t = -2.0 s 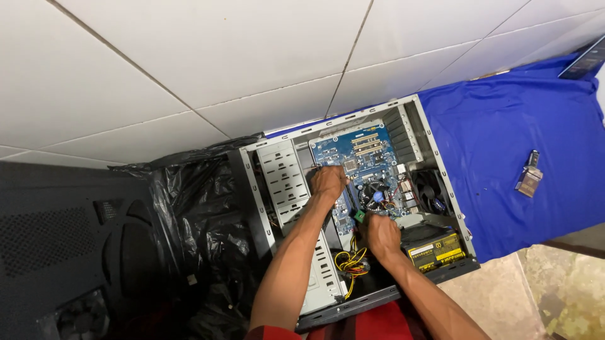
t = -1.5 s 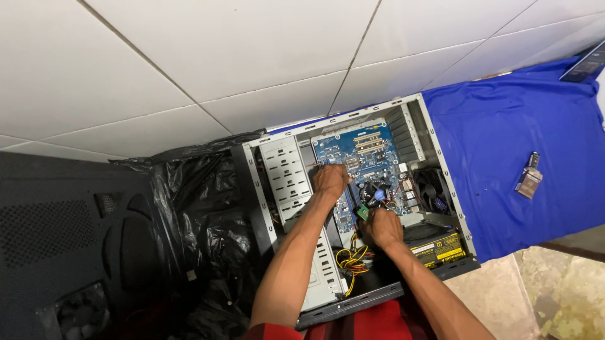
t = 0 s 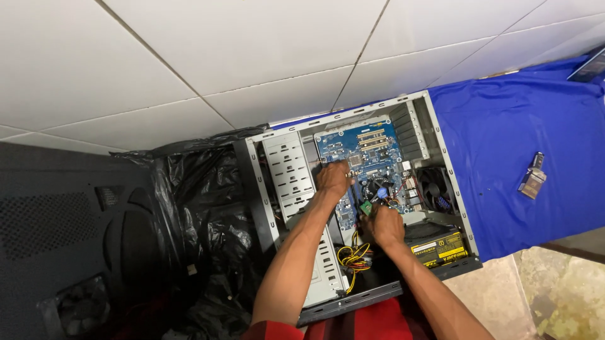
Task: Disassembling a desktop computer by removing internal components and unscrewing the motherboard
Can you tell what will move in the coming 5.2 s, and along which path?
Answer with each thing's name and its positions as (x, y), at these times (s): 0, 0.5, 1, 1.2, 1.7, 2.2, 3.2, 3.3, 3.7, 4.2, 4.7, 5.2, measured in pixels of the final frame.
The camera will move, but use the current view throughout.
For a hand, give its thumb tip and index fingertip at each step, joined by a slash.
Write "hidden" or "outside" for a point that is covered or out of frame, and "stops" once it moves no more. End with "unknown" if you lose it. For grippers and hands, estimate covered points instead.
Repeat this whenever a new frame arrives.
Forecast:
green RAM stick: (354, 197) (355, 196) (367, 178) (374, 196) (351, 192) (350, 191) (354, 196) stops
green RAM stick: (367, 209) (360, 211) (393, 205) (389, 204) (356, 201) (354, 199) (365, 212) (366, 212) (368, 210) (366, 212) (365, 212) (361, 215)
left hand: (354, 183)/(350, 176) (353, 182)/(348, 174) (356, 177)/(351, 161) (369, 195)/(364, 182) (349, 179)/(351, 177) (349, 177)/(352, 177) (352, 182)/(350, 177) stops
right hand: (371, 222)/(372, 216) (364, 224)/(368, 219) (370, 200)/(378, 206) (370, 197)/(373, 206) (357, 211)/(362, 206) (361, 211)/(360, 210) (370, 228)/(372, 221) (368, 225)/(370, 220) (370, 222)/(374, 216) (368, 223)/(369, 221) (364, 221)/(369, 220) (359, 225)/(366, 224)

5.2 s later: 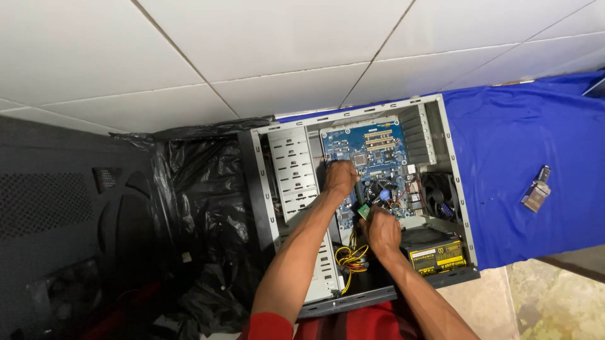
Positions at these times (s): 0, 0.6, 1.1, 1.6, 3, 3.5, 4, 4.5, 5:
green RAM stick: (358, 195) (358, 197) (358, 198) (357, 198) (354, 192) (372, 188) (345, 168) (360, 169) (353, 191)
green RAM stick: (364, 212) (369, 209) (369, 209) (363, 212) (361, 201) (383, 201) (374, 144) (382, 147) (382, 147)
left hand: (359, 179)/(358, 176) (359, 182)/(354, 180) (357, 184)/(357, 183) (357, 177)/(356, 178) (356, 181)/(352, 177) (365, 174)/(364, 178) (344, 192)/(340, 176) (358, 192)/(358, 179) (351, 174)/(346, 179)
right hand: (361, 223)/(368, 222) (369, 221)/(372, 220) (368, 219)/(372, 220) (360, 223)/(368, 222) (362, 212)/(365, 210) (378, 206)/(384, 194) (384, 150)/(380, 140) (363, 172)/(363, 172) (366, 207)/(365, 211)

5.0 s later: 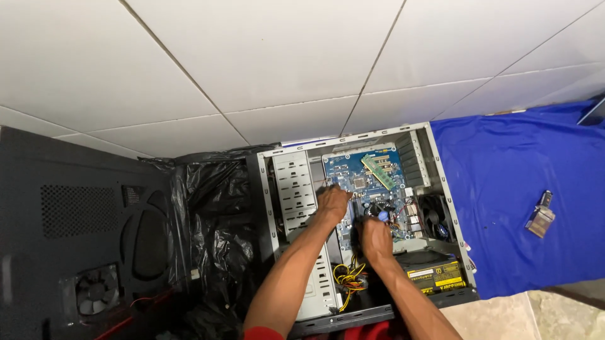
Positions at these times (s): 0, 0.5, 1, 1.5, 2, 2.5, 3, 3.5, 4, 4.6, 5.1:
left hand: (351, 197)/(346, 202) (362, 202)/(354, 204) (346, 201)/(355, 198) (353, 199)/(357, 199) (357, 205)/(355, 202) (357, 206)/(356, 202) (357, 205)/(357, 202) (357, 205)/(355, 200) (357, 206)/(354, 197) (350, 201)/(349, 190) (339, 199)/(341, 189)
right hand: (365, 228)/(364, 233) (358, 219)/(363, 218) (361, 235)/(367, 233) (363, 230)/(361, 224) (371, 247)/(368, 243) (372, 248)/(367, 243) (369, 248)/(362, 245) (371, 249)/(368, 244) (371, 244)/(363, 241) (366, 230)/(369, 222) (384, 175)/(385, 166)

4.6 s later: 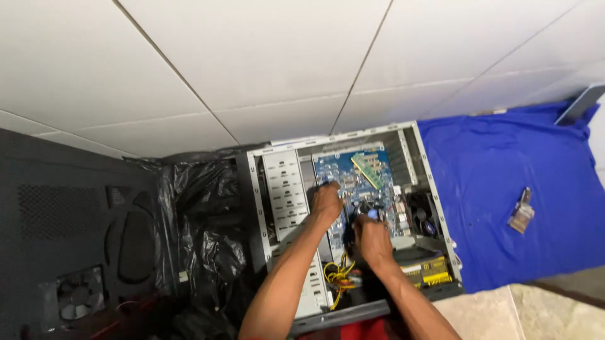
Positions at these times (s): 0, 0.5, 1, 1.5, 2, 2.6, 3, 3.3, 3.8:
green RAM stick: (368, 171) (361, 167) (363, 208) (364, 233) (356, 231) (346, 213) (347, 212) (344, 216) (345, 225)
left hand: (341, 200)/(339, 189) (330, 198)/(331, 188) (337, 185)/(341, 178) (326, 192)/(333, 199) (325, 195)/(331, 202) (337, 189)/(340, 188) (340, 197)/(336, 191) (345, 200)/(339, 195) (350, 207)/(337, 198)
right hand: (357, 228)/(360, 220) (374, 174)/(374, 165) (368, 217)/(371, 208) (366, 239)/(368, 230) (361, 237)/(361, 231) (348, 233)/(351, 225) (350, 224)/(346, 222) (352, 224)/(346, 224) (356, 244)/(353, 238)

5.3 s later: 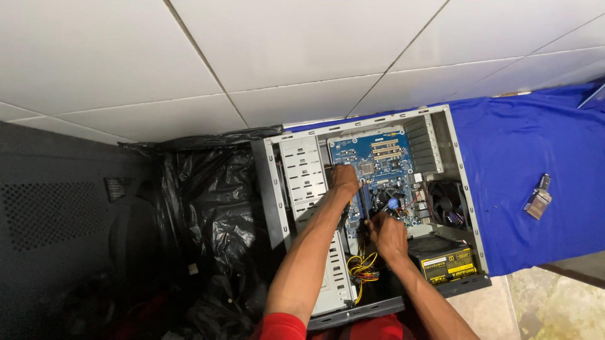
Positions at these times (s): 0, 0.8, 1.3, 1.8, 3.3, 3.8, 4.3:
left hand: (359, 187)/(353, 180) (360, 187)/(355, 183) (362, 191)/(355, 184) (364, 192)/(356, 184) (368, 199)/(360, 187) (402, 221)/(405, 195) (498, 263)/(476, 254)
right hand: (370, 226)/(374, 227) (369, 226)/(373, 225) (369, 227)/(370, 226) (372, 225)/(369, 223) (459, 255)/(455, 249) (469, 239)/(469, 224) (468, 237)/(471, 223)

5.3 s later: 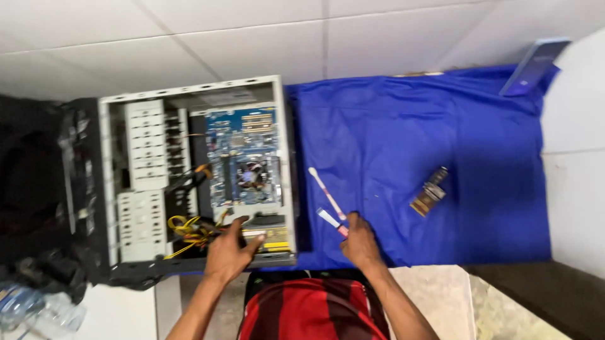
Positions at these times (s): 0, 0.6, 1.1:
screwdriver with red, white and black handle: (337, 225) (377, 200) (353, 241)
left hand: (263, 239)/(248, 221) (265, 236)/(251, 219) (321, 248)/(317, 245)
right hand: (343, 244)/(349, 220) (364, 203)/(367, 201) (325, 250)/(327, 243)

